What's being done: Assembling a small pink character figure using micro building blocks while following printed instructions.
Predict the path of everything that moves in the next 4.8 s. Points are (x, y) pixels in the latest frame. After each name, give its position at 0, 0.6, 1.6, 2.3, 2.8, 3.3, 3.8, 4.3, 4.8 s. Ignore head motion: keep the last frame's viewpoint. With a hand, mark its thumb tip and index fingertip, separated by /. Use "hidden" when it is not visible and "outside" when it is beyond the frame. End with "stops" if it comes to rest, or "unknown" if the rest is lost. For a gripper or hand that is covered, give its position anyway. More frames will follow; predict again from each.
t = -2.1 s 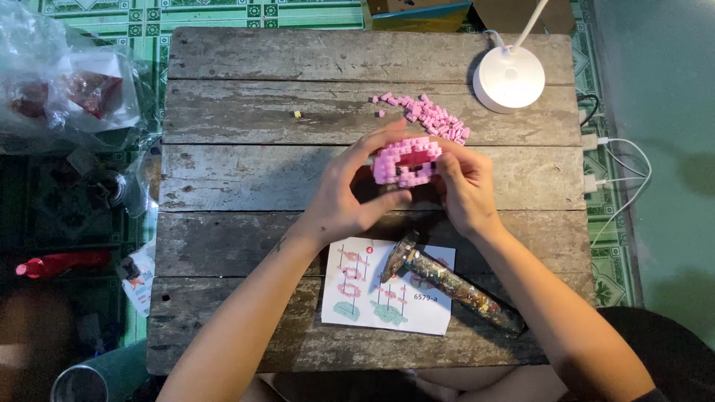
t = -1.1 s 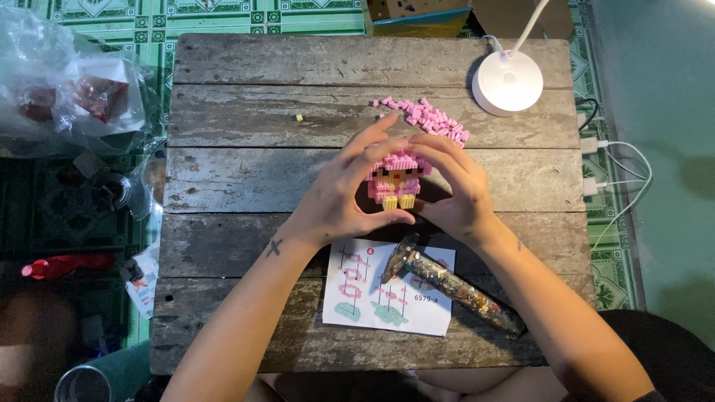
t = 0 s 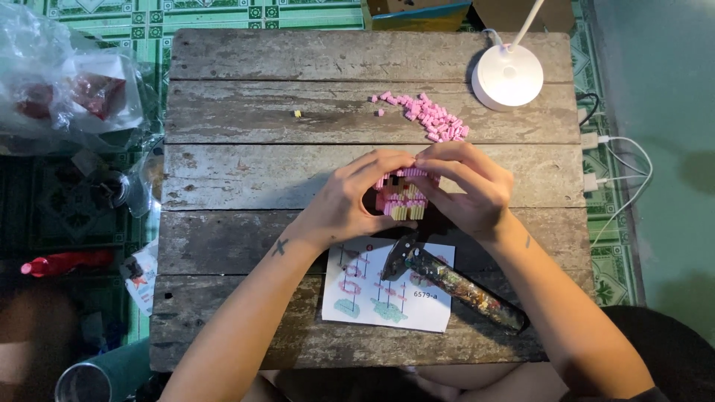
pink block character figure: (404, 193) (375, 158) (366, 139) (367, 137) (355, 147) stops
printed instruction sheet: (388, 284) (388, 284) (388, 284) (388, 284) (395, 300) (357, 327) (360, 333) (365, 361) (362, 356)
hammer with speckled handle: (452, 283) (452, 283) (452, 283) (452, 283) (453, 286) (499, 287) (496, 285) (507, 303) (507, 303)
small pink block: hidden hidden (431, 140) (418, 159) stops
left hand: (415, 220)/(415, 163) (389, 188)/(384, 134) (381, 170)/(373, 128) (377, 163)/(375, 135) (382, 262)/(377, 241) (360, 367)/(385, 326) (323, 331)/(327, 304) (330, 333)/(331, 299) (328, 334)/(331, 308)
right hand: (416, 167)/(418, 163) (446, 133)/(447, 125) (431, 142)/(430, 135) (422, 164)/(420, 154) (416, 276)/(418, 234) (477, 272)/(484, 246) (476, 269)/(483, 244) (458, 330)/(467, 316) (409, 353)/(408, 321)

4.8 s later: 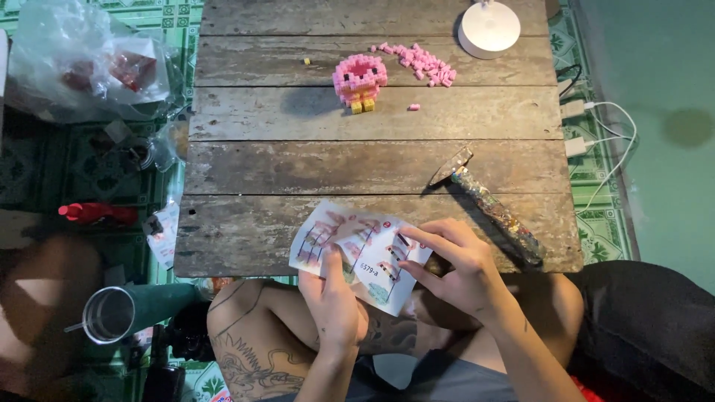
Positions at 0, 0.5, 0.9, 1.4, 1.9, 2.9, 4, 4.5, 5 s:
pink block character figure: (360, 82) (360, 82) (360, 82) (360, 82) (360, 82) (360, 82) (360, 82) (360, 82) (371, 96)
printed instruction sheet: (361, 256) (368, 220) (371, 223) (377, 209) (395, 216) stops
hammer with speckled handle: (487, 205) (487, 205) (487, 205) (487, 186) (472, 203) (490, 221) stops
left hand: (331, 252)/(334, 233) (435, 278)/(421, 219) (399, 228)/(405, 196) (405, 216)/(418, 184) (395, 148)/(411, 116) (403, 134)/(410, 130) (406, 137)/(409, 132) (413, 132)/(413, 131) (365, 109)/(375, 90)
right hand: (403, 266)/(402, 232) (445, 135)/(441, 118) (448, 182)/(451, 149) (460, 191)/(454, 154) (446, 199)/(436, 170) (432, 138)/(428, 132) (425, 141)/(426, 138) (426, 135)/(423, 132) (429, 127)/(426, 118)

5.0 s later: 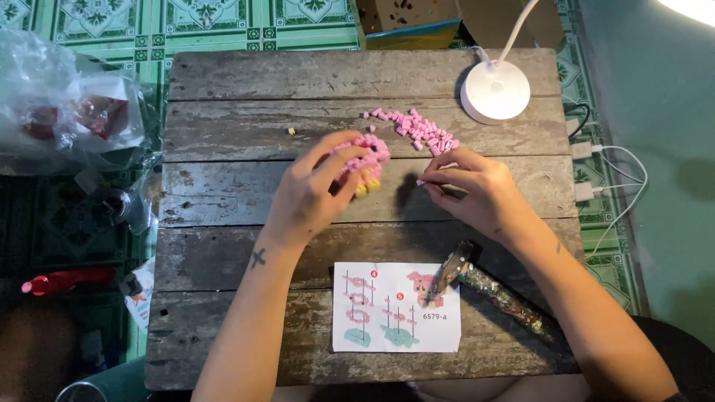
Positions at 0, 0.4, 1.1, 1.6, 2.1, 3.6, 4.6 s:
pink block character figure: (363, 163) (403, 196) (414, 208) (415, 207) (415, 208) (403, 192) (381, 169)
left hand: (357, 171)/(367, 154) (394, 190)/(405, 168) (404, 203)/(420, 178) (402, 201)/(420, 177) (403, 201)/(423, 175) (377, 177)/(401, 159) (365, 171)/(380, 155)
right hand: (430, 185)/(426, 178) (428, 190)/(429, 189) (424, 196)/(425, 197) (425, 192)/(425, 193) (423, 198)/(426, 196) (455, 150)/(449, 145) (452, 151)/(450, 146)

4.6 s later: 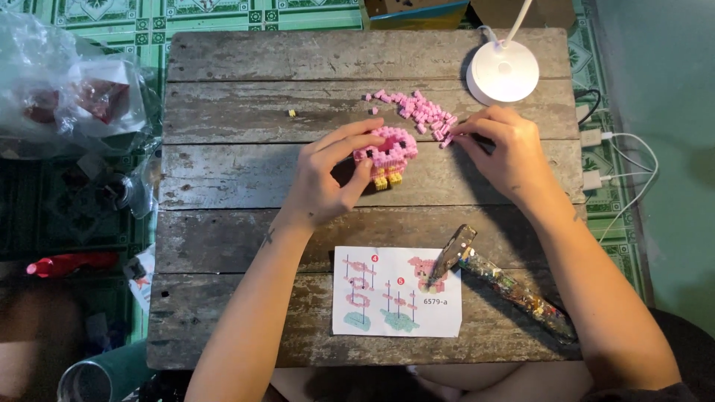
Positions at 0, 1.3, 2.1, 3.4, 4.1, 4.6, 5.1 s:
pink block character figure: (385, 155) (282, 152) stops
small pink block: hidden (366, 96) (373, 103) (398, 183) stops
small pink block: hidden (449, 124) (461, 130) (406, 184) stops
left hand: (369, 158)/(385, 141) (251, 142)/(284, 138) (374, 116)/(378, 113) (388, 187)/(397, 182) stops
right hand: (459, 139)/(456, 133) (468, 126)/(462, 127) (463, 135)/(464, 125) (415, 188)/(414, 187) (410, 190)/(410, 190) (434, 138)/(439, 130) (432, 144)/(428, 136)

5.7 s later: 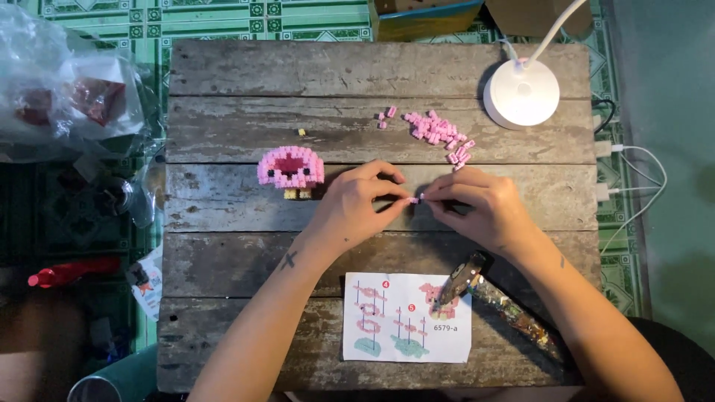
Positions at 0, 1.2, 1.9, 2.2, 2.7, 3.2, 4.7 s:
small pink block: hidden hidden hidden hidden (423, 132) hidden (427, 197)
right hand: (434, 200)/(434, 199) (433, 205)/(432, 204) (432, 206)/(433, 201) (430, 206)/(429, 201) (431, 139)/(430, 125) (449, 158)/(445, 149) (436, 199)/(433, 201)

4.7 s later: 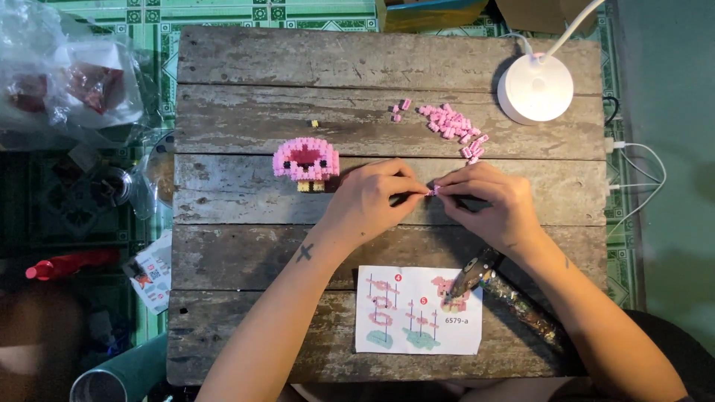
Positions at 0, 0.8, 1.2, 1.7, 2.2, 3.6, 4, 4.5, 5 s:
small pink block: (429, 192) (425, 188) (426, 193) hidden hidden (425, 193) (423, 192) (406, 188) (414, 193)
small pink block: (432, 192) hidden hidden hidden hidden (428, 193) (426, 192) (414, 191) (419, 194)
right hand: (445, 192)/(443, 193) (440, 194)/(439, 191) (439, 196)/(436, 192) (441, 198)/(438, 197) (440, 198)/(437, 195) (465, 157)/(464, 152) (449, 192)/(449, 188) (472, 180)/(470, 175) (455, 141)/(456, 133)

